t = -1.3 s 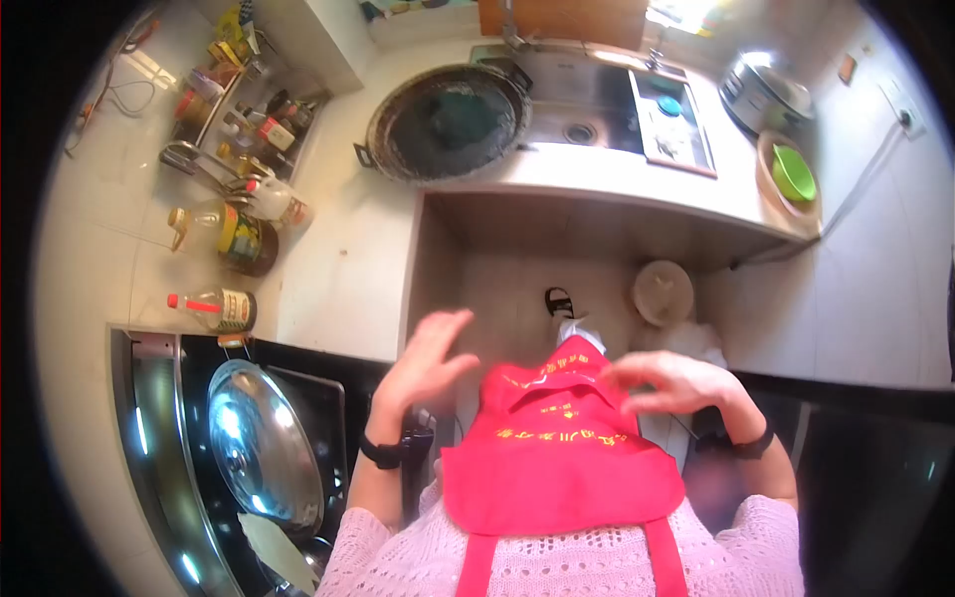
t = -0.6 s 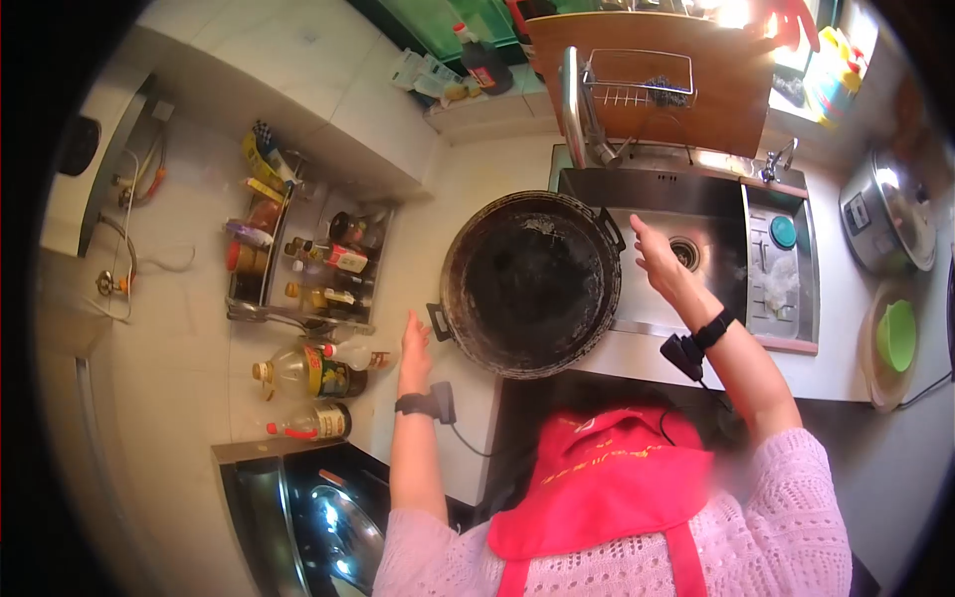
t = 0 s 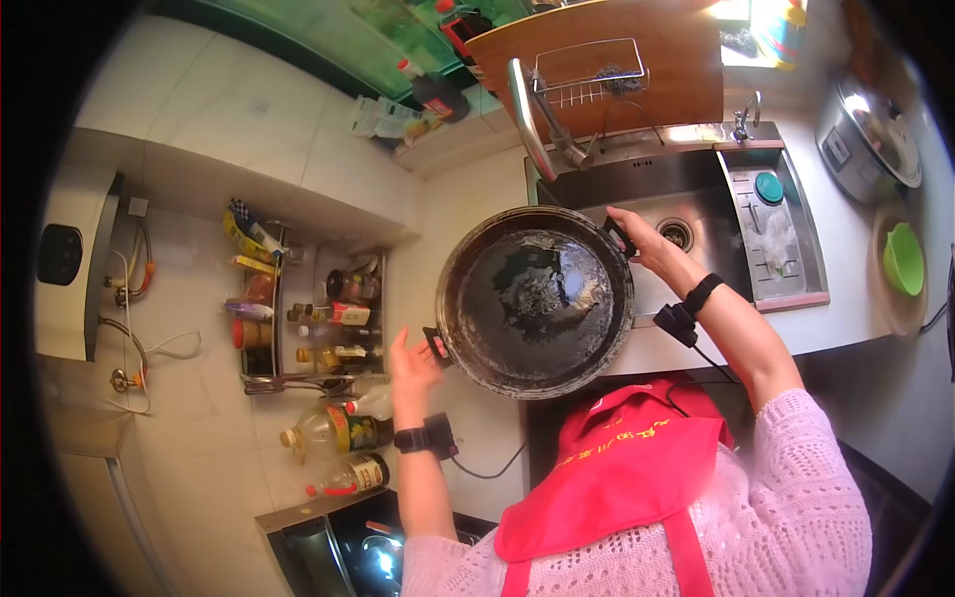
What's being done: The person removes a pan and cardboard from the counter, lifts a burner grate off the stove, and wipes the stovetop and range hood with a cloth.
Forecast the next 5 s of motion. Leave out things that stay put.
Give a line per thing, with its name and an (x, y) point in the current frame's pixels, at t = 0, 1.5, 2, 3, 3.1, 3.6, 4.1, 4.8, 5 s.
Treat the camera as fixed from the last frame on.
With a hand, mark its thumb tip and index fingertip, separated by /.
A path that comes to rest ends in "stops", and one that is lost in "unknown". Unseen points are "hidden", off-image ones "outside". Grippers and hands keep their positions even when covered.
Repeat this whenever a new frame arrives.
black two-handled flat pan: (534, 303) (538, 265) (550, 264) (560, 272) (562, 271) (564, 274) (562, 277) (515, 416) (531, 455)
left hand: (402, 324)/(436, 335) (459, 5)/(488, 57) outside/(507, 51) outside/(542, 48) outside/(549, 47) outside/(574, 52) (425, 18)/(493, 72) (262, 516)/(310, 460) outside/(382, 558)
right hand: (608, 208)/(613, 234) (615, 258)/(594, 300) (619, 258)/(596, 303) (616, 269)/(590, 318) (617, 270)/(589, 320) (617, 275)/(586, 317) (633, 246)/(619, 280) (587, 296)/(585, 299) (600, 306)/(594, 298)

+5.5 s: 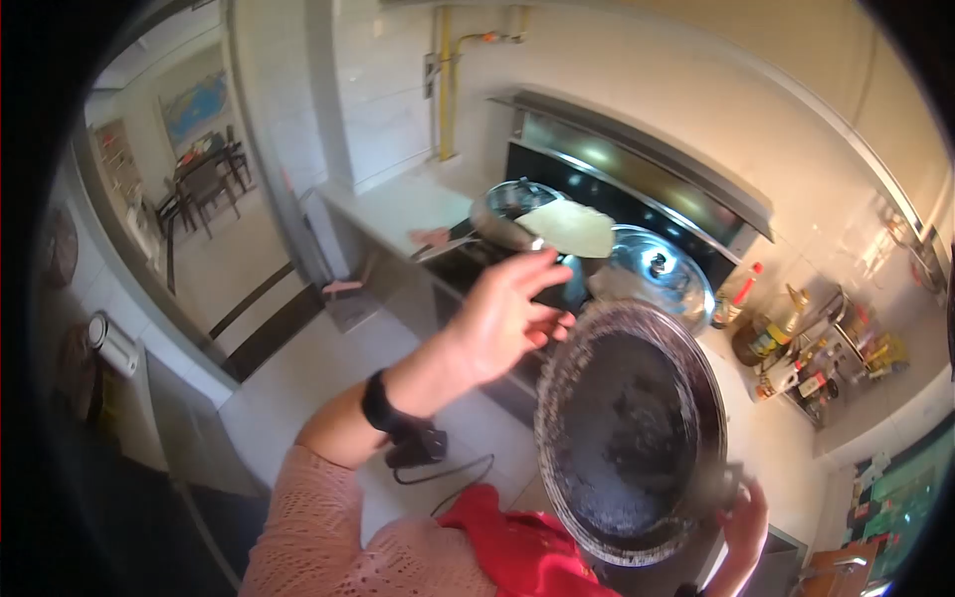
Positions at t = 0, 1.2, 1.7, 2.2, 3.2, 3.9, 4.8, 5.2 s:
black two-handled flat pan: (630, 433) (312, 144) (355, 110) (388, 100) (413, 96) (417, 101) (413, 101) (410, 122)
left hand: (546, 250)/(569, 280) (268, 103)/(292, 113) (341, 55)/(360, 68) (383, 49)/(395, 62) (414, 54)/(423, 68) (418, 58)/(427, 73) (412, 77)/(414, 77) (378, 140)/(374, 140)
right hand: (748, 485)/(740, 475) (383, 193)/(387, 200) (411, 166)/(413, 188) (419, 169)/(412, 177) (429, 158)/(423, 158) (424, 157)/(420, 170) (416, 188)/(427, 178) (416, 184)/(429, 176)

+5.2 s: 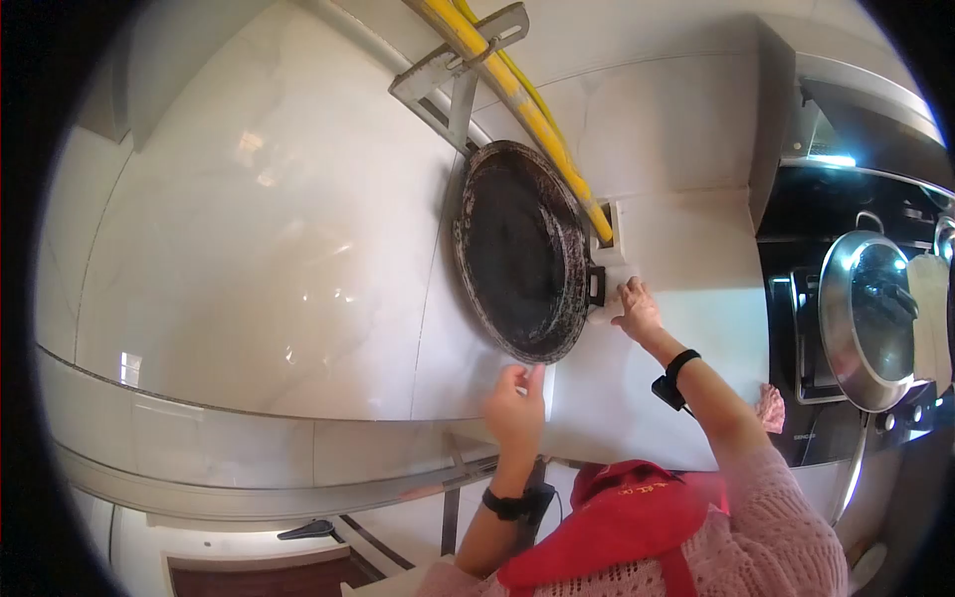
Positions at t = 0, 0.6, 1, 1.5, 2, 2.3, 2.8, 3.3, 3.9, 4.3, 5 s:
pink cloth: (770, 407) (770, 407) (770, 407) (770, 407) (770, 408) (751, 413) (602, 414) (590, 337) (769, 420) (582, 381) (782, 391)
left hand: (536, 369)/(525, 373) (531, 363)/(526, 373) (537, 392)/(526, 393) (614, 468)/(616, 442) (768, 461)/(787, 432) (768, 473)/(777, 439) (617, 443)/(605, 419) (612, 358)/(592, 336) (765, 468)/(778, 426) (617, 400)/(589, 382) (783, 439)/(798, 402)
right hand: (617, 322)/(620, 290) (608, 316)/(615, 291) (622, 321)/(632, 295) (728, 475)/(736, 463) (770, 553)/(770, 544) (796, 562)/(795, 553) (799, 528)/(797, 522) (778, 541)/(777, 536) (775, 554)/(774, 549) (781, 557)/(779, 554) (747, 596)/(744, 593)

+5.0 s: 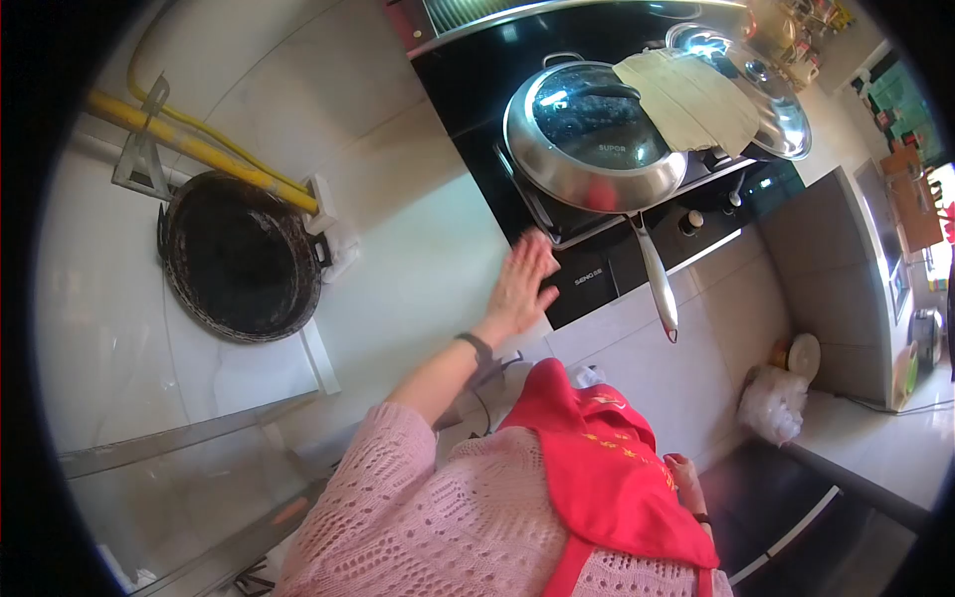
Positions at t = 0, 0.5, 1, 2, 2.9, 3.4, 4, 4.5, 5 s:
pink cloth: (537, 251) (523, 283) (455, 186) (512, 197) (663, 220) (616, 281) (494, 410) hidden hidden
piece of brown cardboard: (686, 101) (686, 101) (686, 101) (686, 101) (686, 101) (686, 101) (686, 101) (695, 98) (647, 214)
left hand: (554, 290)/(543, 247) (552, 311)/(522, 275) (481, 191)/(454, 172) (537, 224)/(520, 188) (697, 250)/(671, 212) (648, 313)/(652, 271) (500, 418)/(498, 407) (490, 465)/(483, 462) (517, 498)/(501, 484)
right hand: (666, 456)/(664, 455) (693, 425)/(687, 425) (691, 438)/(689, 438) (703, 426)/(700, 424) unknown

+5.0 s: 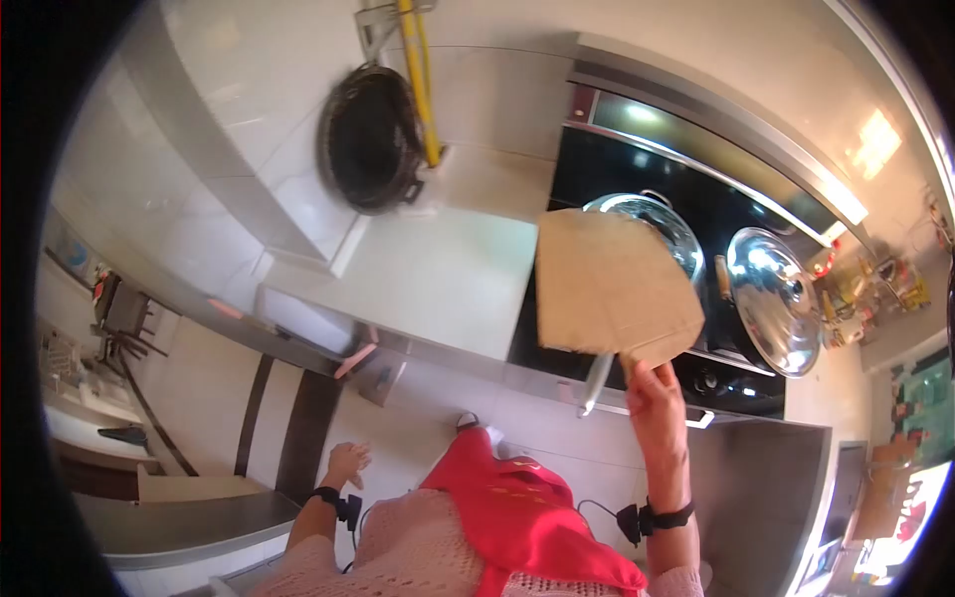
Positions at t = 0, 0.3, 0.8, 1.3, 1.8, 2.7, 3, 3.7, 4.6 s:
pink cloth: hidden hidden hidden hidden hidden (512, 379) (576, 346) stops
piece of brown cardboard: (615, 287) (470, 313) (471, 256) (460, 239) (476, 228) stops
left hand: (373, 469)/(370, 453) (359, 480)/(363, 455) (315, 488)/(314, 467) (315, 432)/(327, 430) (313, 438)/(317, 439) (519, 380)/(523, 390) (523, 351)/(505, 339) (725, 340)/(706, 329) (711, 282)/(704, 279)
right hand: (643, 362)/(640, 349) (493, 372)/(496, 358) (474, 287)/(477, 286) (488, 256)/(492, 263) (499, 253)/(505, 256) (625, 504)/(620, 500) (655, 558)/(653, 555) (794, 427)/(788, 425) (833, 310)/(826, 306)

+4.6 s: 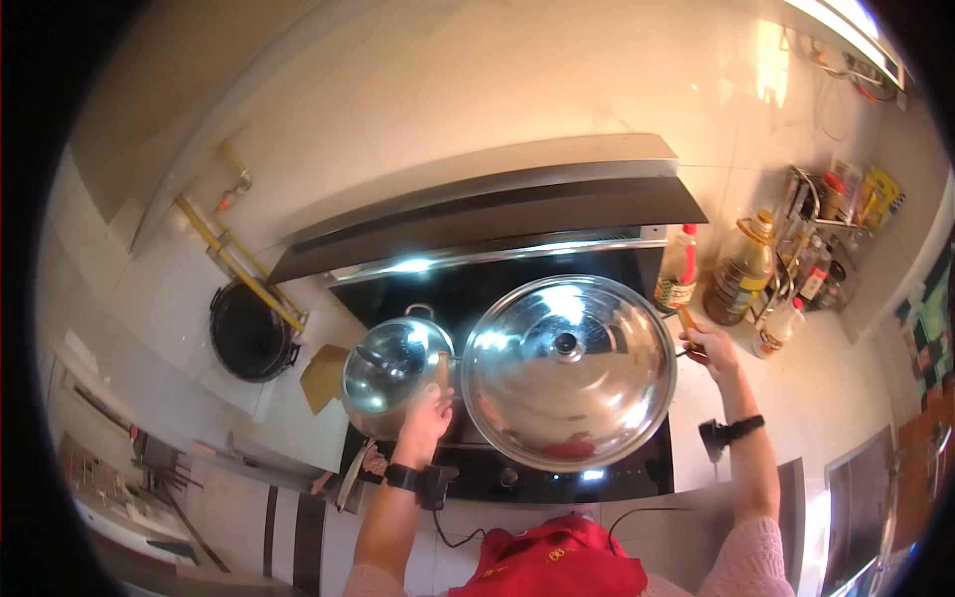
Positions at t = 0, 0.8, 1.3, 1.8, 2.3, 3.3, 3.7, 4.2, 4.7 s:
large wooden-handled wok with steel lid: (569, 372) (305, 545) (232, 520) (231, 443) (255, 403) (284, 358) (296, 354) (302, 353) (277, 359)
left hand: (436, 384)/(439, 382) (224, 548)/(231, 541) (199, 540)/(197, 528) (196, 468)/(202, 469) (218, 428)/(221, 428) (255, 416)/(257, 416) (262, 409)/(263, 409) stops
right hand: (691, 330)/(683, 328) (422, 497)/(422, 464) (278, 479)/(283, 460) (279, 410)/(287, 399) (295, 357)/(302, 356) (314, 295)/(323, 294) (331, 292)/(340, 289) (341, 288)/(348, 285) (219, 370)/(225, 370)

